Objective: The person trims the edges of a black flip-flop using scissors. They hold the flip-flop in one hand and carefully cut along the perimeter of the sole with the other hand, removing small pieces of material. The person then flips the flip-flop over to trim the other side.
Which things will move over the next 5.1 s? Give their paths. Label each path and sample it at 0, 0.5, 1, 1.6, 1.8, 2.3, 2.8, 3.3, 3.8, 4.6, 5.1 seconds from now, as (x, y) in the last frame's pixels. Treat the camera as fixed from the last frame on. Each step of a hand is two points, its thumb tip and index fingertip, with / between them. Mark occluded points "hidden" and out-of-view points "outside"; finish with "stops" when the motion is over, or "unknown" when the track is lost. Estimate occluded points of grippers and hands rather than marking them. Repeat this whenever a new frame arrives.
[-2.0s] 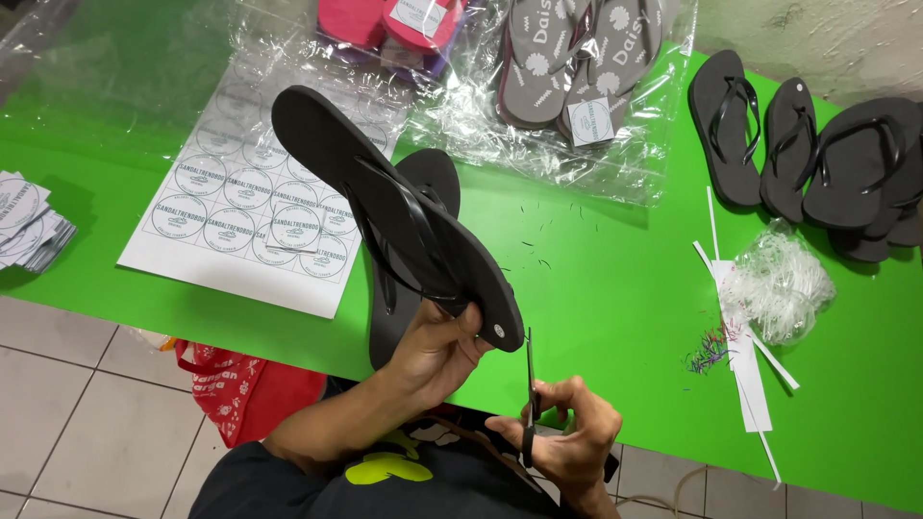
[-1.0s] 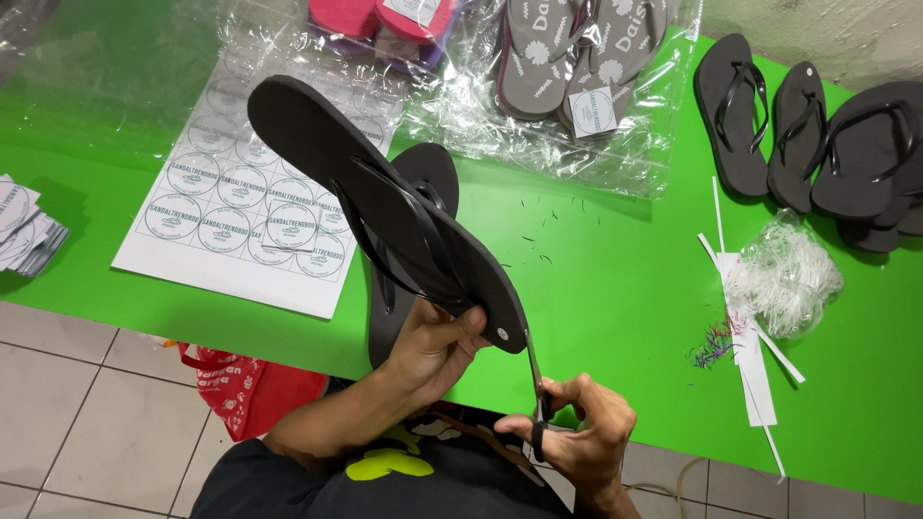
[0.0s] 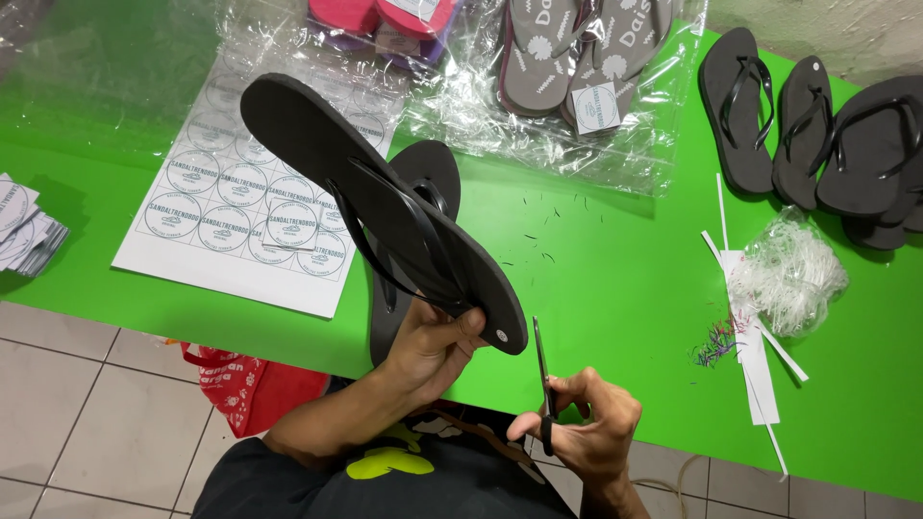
black flip-flop with white sticker: (392, 216) (390, 217) (394, 218) (395, 219) (396, 220) (400, 222) (405, 224) (413, 225) (423, 226) (446, 257) (425, 252)
left hand: (484, 317)/(492, 282) (487, 320)/(486, 285) (488, 322)/(488, 286) (490, 323)/(487, 292) (489, 323)/(489, 289) (490, 332)/(487, 301) (492, 340)/(492, 299) (494, 342)/(493, 302) (496, 343)/(496, 305) (483, 310)/(499, 275) (469, 306)/(468, 299)
right hand: (508, 430)/(555, 394) (506, 429)/(555, 399) (503, 437)/(553, 391) (504, 435)/(554, 394) (508, 427)/(554, 389) (503, 441)/(553, 389) (516, 453)/(554, 386) (511, 437)/(559, 399) (519, 453)/(556, 388) (522, 386)/(538, 381) (514, 427)/(557, 392)

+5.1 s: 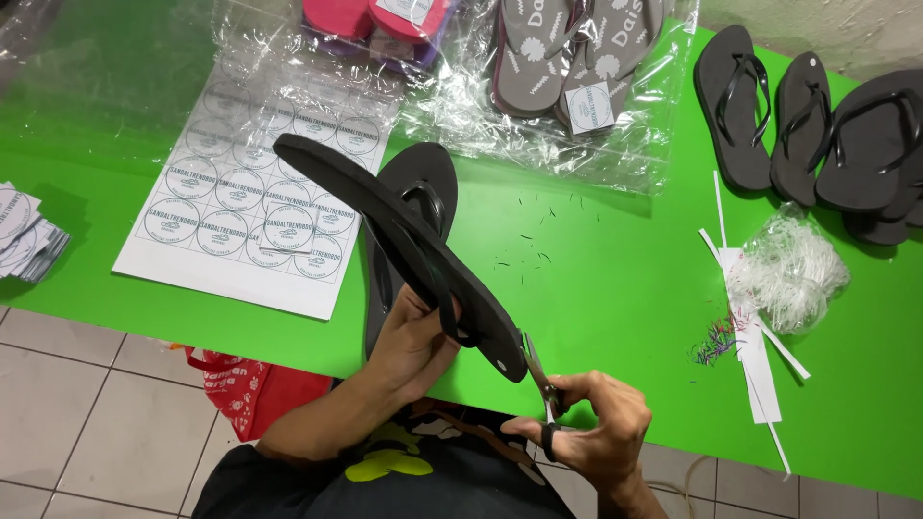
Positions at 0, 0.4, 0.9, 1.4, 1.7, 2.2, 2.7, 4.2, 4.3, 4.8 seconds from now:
black flip-flop with white sticker: (418, 252) (415, 256) (421, 257) (434, 261) (440, 264) (456, 268) (482, 315) (458, 334) stops
left hand: (463, 305)/(462, 299) (464, 307)/(452, 310) (461, 304)/(457, 313) (467, 312)/(471, 299) (469, 316)/(472, 298) (475, 319)/(478, 299) (492, 346)/(492, 304) (471, 342)/(450, 325) (473, 342)/(452, 325) (478, 349)/(472, 328)
right hand: (510, 426)/(554, 391) (508, 427)/(550, 395) (509, 427)/(551, 395) (516, 432)/(557, 400) (519, 456)/(557, 397) (522, 439)/(565, 390) (531, 412)/(551, 405) (521, 440)/(553, 401) (526, 452)/(558, 401) (516, 447)/(551, 402)

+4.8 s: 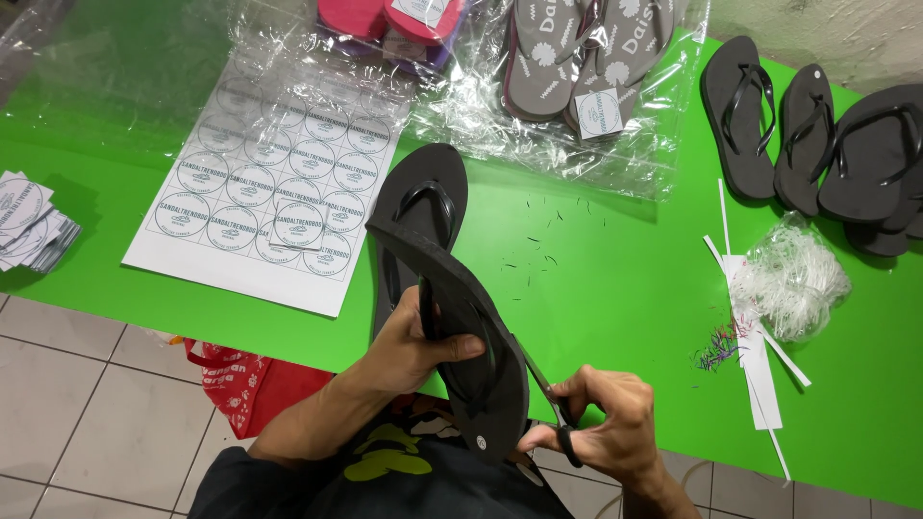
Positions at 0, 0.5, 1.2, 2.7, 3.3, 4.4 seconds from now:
black flip-flop with white sticker: (470, 334) (471, 331) (477, 326) (477, 357) (485, 353) (481, 370)
black-handled scissors: (552, 398) (550, 395) (560, 397) (542, 394) (537, 380) (532, 381)
left hand: (486, 347)/(480, 327) (487, 351)/(478, 327) (482, 321)/(478, 302) (484, 332)/(483, 315) (488, 333)/(485, 316) (480, 335)/(473, 304)
right hand: (521, 447)/(556, 403) (521, 450)/(555, 400) (532, 412)/(553, 407) (520, 416)/(547, 392) (514, 398)/(557, 400) (513, 392)/(551, 394)

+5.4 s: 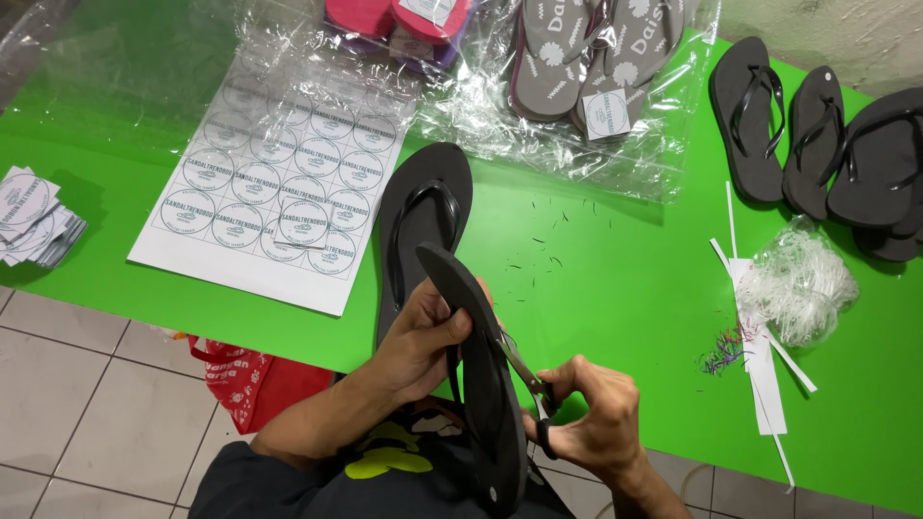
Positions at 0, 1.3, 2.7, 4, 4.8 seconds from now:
black flip-flop with white sticker: (485, 372) (494, 376) (576, 300) (576, 292) (576, 292)
black flip-flop: (414, 245) (414, 245) (414, 245) (491, 286) (468, 254)
black-handled scissors: (534, 386) (541, 371) (630, 188) (558, 351) (595, 365)
left hand: (472, 318)/(478, 303) (489, 321)/(493, 300) (443, 303)/(430, 257) (490, 308)/(474, 303) (476, 291)/(473, 244)
right hand: (520, 405)/(551, 399) (517, 380)/(552, 385) (619, 224)/(629, 176) (509, 414)/(544, 359) (507, 379)/(547, 357)

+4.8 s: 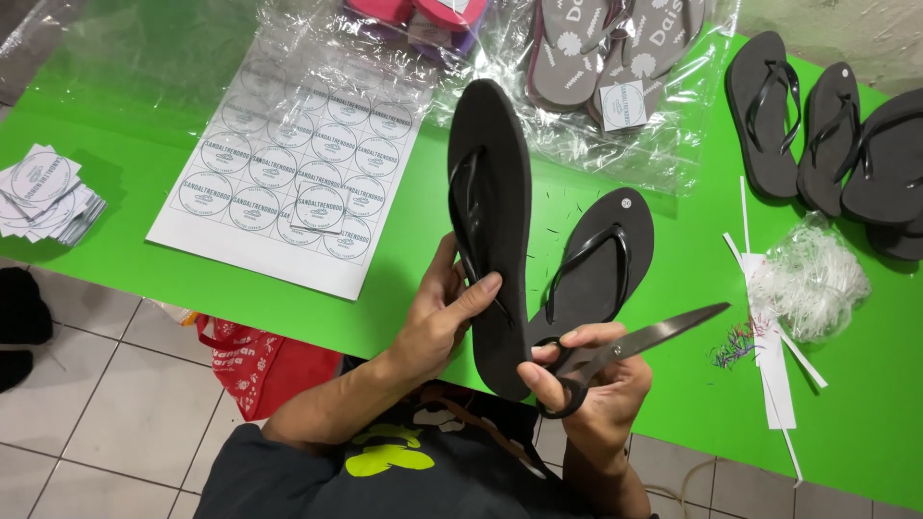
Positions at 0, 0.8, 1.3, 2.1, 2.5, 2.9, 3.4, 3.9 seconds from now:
black flip-flop: (493, 238) (526, 289) (521, 287) (494, 261) (485, 238) (406, 230) (371, 235) (354, 240)
black-handled scissors: (613, 353) (615, 310) (595, 322) (581, 356) (596, 368) (595, 375) (545, 398) (551, 404)
left hand: (495, 278)/(492, 231) (517, 319)/(527, 274) (513, 311)/(525, 271) (497, 310)/(510, 273) (510, 323)/(516, 274) (497, 334)/(499, 312) (495, 325)/(480, 302) (491, 326)/(479, 302)
right hand: (523, 366)/(565, 345) (539, 329)/(573, 315) (523, 363)/(558, 330) (533, 393)/(562, 363) (538, 389)/(558, 368) (543, 412)/(577, 376) (514, 425)/(554, 398) (525, 424)/(571, 416)

